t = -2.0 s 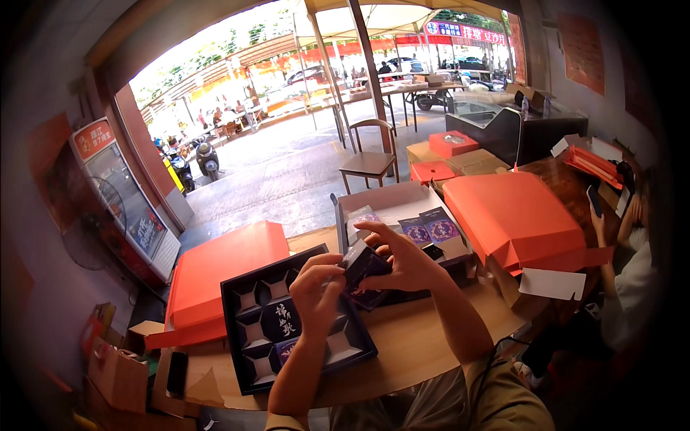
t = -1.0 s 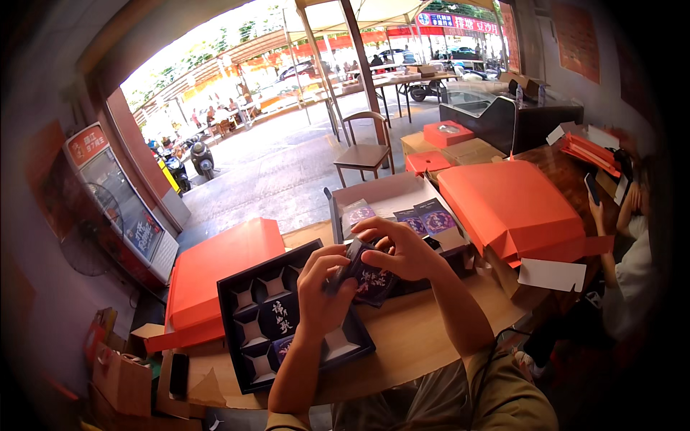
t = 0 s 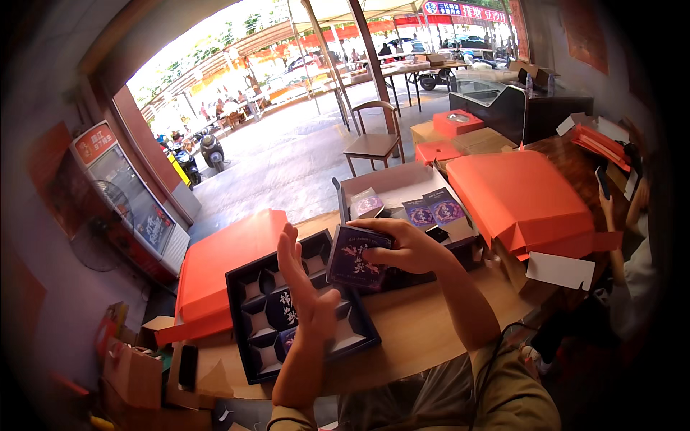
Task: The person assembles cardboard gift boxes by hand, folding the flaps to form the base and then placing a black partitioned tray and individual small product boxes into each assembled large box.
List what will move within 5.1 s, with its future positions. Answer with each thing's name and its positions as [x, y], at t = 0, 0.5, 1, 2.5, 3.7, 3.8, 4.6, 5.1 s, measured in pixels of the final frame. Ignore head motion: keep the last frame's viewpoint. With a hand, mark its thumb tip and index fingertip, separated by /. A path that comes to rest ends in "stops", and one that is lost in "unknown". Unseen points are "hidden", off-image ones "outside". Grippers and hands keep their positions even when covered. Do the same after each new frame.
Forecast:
black partitioned tray: [293, 307] [293, 307] [296, 306] [306, 325] [307, 328] [307, 328] [304, 323] [302, 308]
small purple mooncake box: [359, 258] [312, 309] [269, 354] [292, 373] [292, 377] [277, 370] stops
left hand: [340, 294]/[285, 231] [298, 337]/[273, 288] [261, 370]/[248, 332] [278, 396]/[282, 365] [288, 382]/[274, 353] [275, 374]/[256, 346] [250, 374]/[236, 355] [239, 352]/[240, 344]
right hand: [363, 255]/[349, 228] [338, 313]/[331, 289] [364, 321]/[354, 307] [380, 318]/[374, 315] [378, 321]/[371, 315] [377, 321]/[369, 313] [422, 221]/[428, 195] [434, 228]/[449, 197]

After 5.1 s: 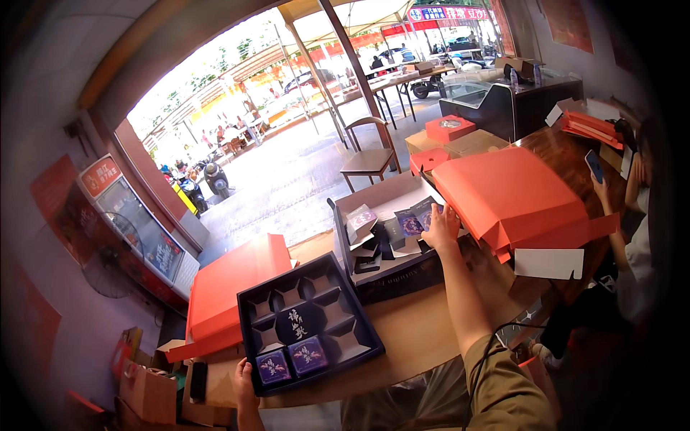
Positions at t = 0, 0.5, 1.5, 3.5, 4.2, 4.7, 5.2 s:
black partitioned tray: [305, 321] [290, 322] stops
small purple mooncake box: [429, 215] [406, 198] [307, 256] [320, 264] [331, 275] [333, 275] [332, 269]
left hand: [247, 363]/[248, 356] [266, 377]/[241, 362] [330, 281]/[296, 251] [319, 274]/[302, 254] [318, 273]/[315, 265] [322, 278]/[321, 264] [331, 276]/[316, 256]
right hand: [425, 236]/[437, 204] [403, 217]/[419, 184] [324, 299]/[327, 224] [333, 281]/[327, 233] [341, 294]/[325, 236] [338, 288]/[325, 251] [341, 279]/[333, 232]

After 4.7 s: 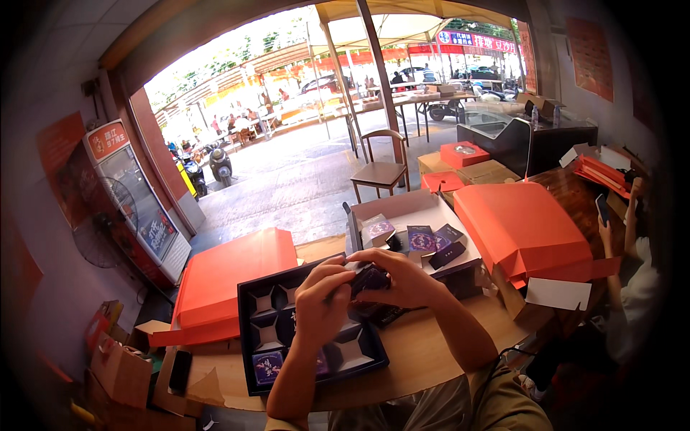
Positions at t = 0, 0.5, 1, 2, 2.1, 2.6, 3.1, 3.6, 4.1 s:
small purple mooncake box: [369, 283] [371, 277] [370, 280] [345, 267] [346, 269] [357, 282] [363, 288] [363, 286] [372, 283]
left hand: [346, 285]/[348, 270] [356, 284]/[344, 260] [344, 286]/[353, 265] [347, 286]/[310, 248] [347, 283]/[305, 247] [338, 283]/[326, 273] [345, 284]/[340, 276] [358, 297]/[356, 277] [374, 312]/[360, 258]
right hand: [361, 297]/[353, 257] [366, 288]/[364, 238] [362, 294]/[358, 249] [374, 260]/[354, 239] [369, 278]/[360, 241] [358, 283]/[362, 237] [360, 297]/[354, 251] [361, 292]/[357, 256] [371, 270]/[366, 235]

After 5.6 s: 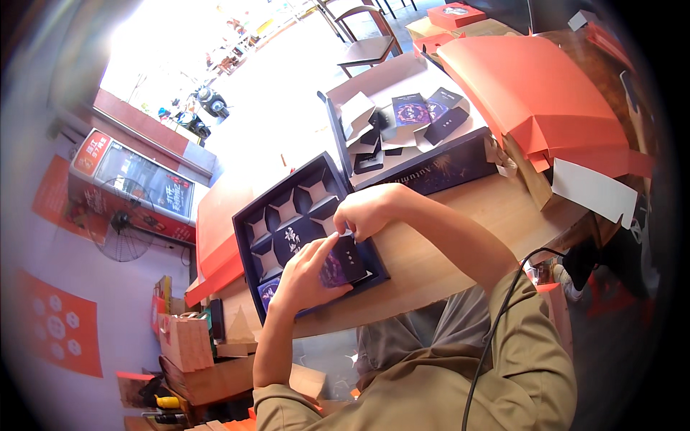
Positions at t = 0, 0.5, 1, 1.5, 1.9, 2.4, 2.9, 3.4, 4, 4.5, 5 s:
black partitioned tray: [302, 239] [302, 240] [301, 245] [299, 244] [301, 245] [306, 267] [298, 260] [290, 238] [276, 243] stops
small purple mooncake box: [341, 264] [344, 273] [347, 275] [321, 265] stops
small purple mooncake box: [410, 112] [410, 112] [410, 112] [410, 112] [410, 112] [410, 112] [410, 112] [401, 105] [391, 112] [371, 96] [259, 159]
left hand: [347, 286]/[337, 234] [347, 291]/[351, 242] [360, 285]/[347, 239] [338, 314]/[323, 306] [328, 316]/[315, 313] [336, 336]/[326, 336] [334, 331]/[323, 334] [317, 298]/[310, 294] [348, 304]/[328, 295] [354, 274]/[325, 252] [330, 204]/[226, 169]
right hand: [363, 240]/[346, 231] [362, 242]/[344, 236] [347, 228]/[336, 210] [403, 138]/[400, 129] [390, 162]/[387, 147] [403, 163]/[399, 159] [394, 146]/[409, 105] [409, 130]/[407, 112] [401, 128]/[391, 111] [389, 95]/[387, 86] [307, 162]/[311, 143]

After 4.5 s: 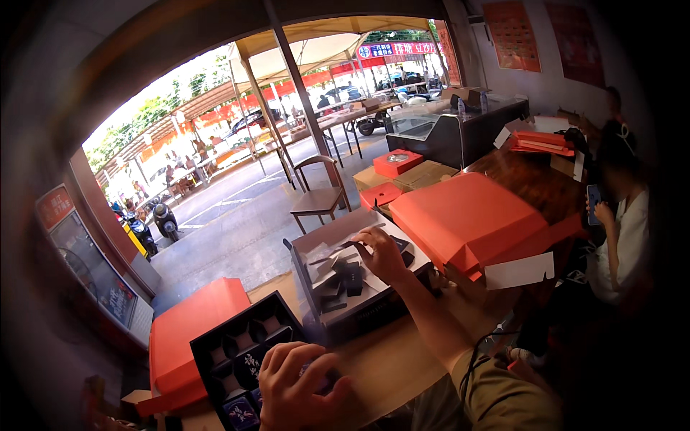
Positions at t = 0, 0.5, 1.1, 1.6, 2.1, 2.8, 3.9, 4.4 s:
small purple mooncake box: [345, 246] [274, 288] [286, 302] [282, 310] [291, 317] [304, 330] [307, 330] [328, 318]
left hand: [355, 373]/[331, 359] [320, 329]/[234, 290] [334, 335]/[256, 293] [293, 339]/[283, 311] [291, 334]/[270, 320] [286, 333]/[281, 329] [294, 339]/[291, 312] [310, 335]/[300, 310]
right hand: [357, 245]/[356, 238] [308, 295]/[310, 280] [297, 341]/[291, 263] [307, 321]/[283, 269] [299, 324]/[290, 285] [305, 339]/[281, 294] [301, 327]/[284, 293] [314, 276]/[288, 286]

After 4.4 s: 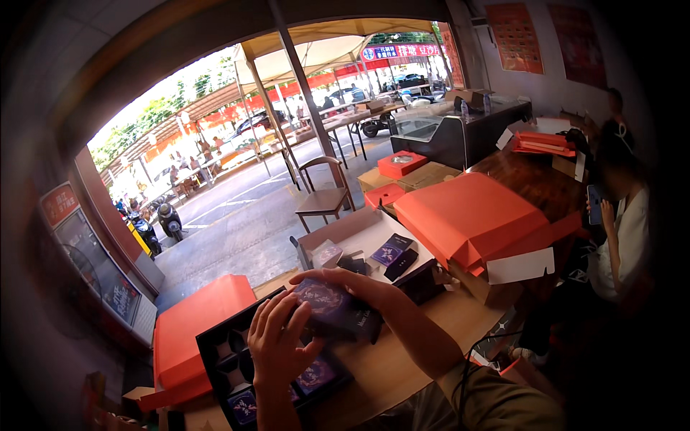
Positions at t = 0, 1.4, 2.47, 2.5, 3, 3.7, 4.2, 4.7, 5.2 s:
black partitioned tray: [266, 359] [266, 359] [266, 359] [266, 359] [266, 359] [266, 359] [271, 359] [291, 379] [317, 396]
small purple mooncake box: [334, 308] [311, 315] [324, 334] [326, 334] [303, 315] [252, 309] [263, 345] [243, 383] [290, 361]
left hand: [315, 328]/[306, 302] [295, 322]/[295, 309] [317, 352]/[319, 300] [319, 354]/[326, 302] [325, 339]/[273, 293] [281, 320]/[213, 301] [275, 368]/[228, 330] [257, 396]/[215, 362] [274, 352]/[279, 346]
right hand: [319, 270]/[294, 280] [313, 331]/[290, 265] [310, 320]/[291, 275] [311, 323]/[289, 278] [308, 294]/[284, 280] [311, 272]/[292, 265] [313, 333]/[305, 311] [339, 343]/[326, 321] [331, 383]/[309, 336]

